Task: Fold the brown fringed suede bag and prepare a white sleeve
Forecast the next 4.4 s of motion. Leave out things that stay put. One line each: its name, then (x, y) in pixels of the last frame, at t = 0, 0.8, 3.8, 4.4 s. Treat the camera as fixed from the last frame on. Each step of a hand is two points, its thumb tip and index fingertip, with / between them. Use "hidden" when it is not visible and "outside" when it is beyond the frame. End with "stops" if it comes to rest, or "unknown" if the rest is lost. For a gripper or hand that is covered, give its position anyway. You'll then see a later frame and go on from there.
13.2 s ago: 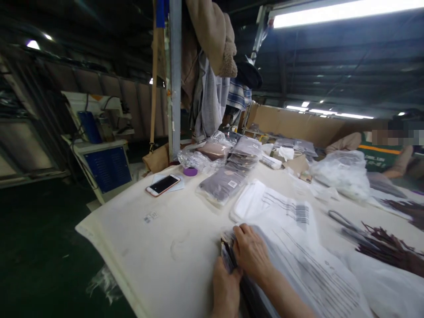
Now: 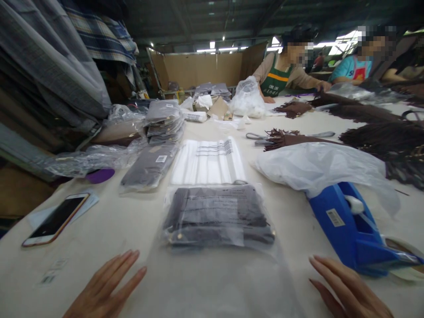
translucent printed plastic bag: (219, 247) (217, 236) (210, 228) (217, 232)
dark flat zippered pouch: (217, 216) (217, 216) (211, 208) (214, 212)

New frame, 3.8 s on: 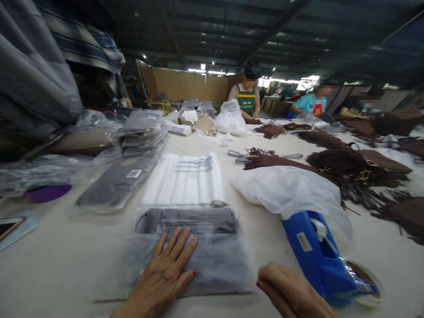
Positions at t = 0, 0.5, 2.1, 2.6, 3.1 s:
translucent printed plastic bag: (185, 254) (193, 258) hidden hidden (204, 244)
dark flat zippered pouch: (188, 230) (191, 234) hidden hidden (205, 227)
strip of clear tape: hidden hidden (364, 271) (363, 292) hidden
right hand: (249, 274)/(251, 287) (226, 227)/(234, 225) (369, 263)/(361, 271) (369, 311)/(356, 308) unknown

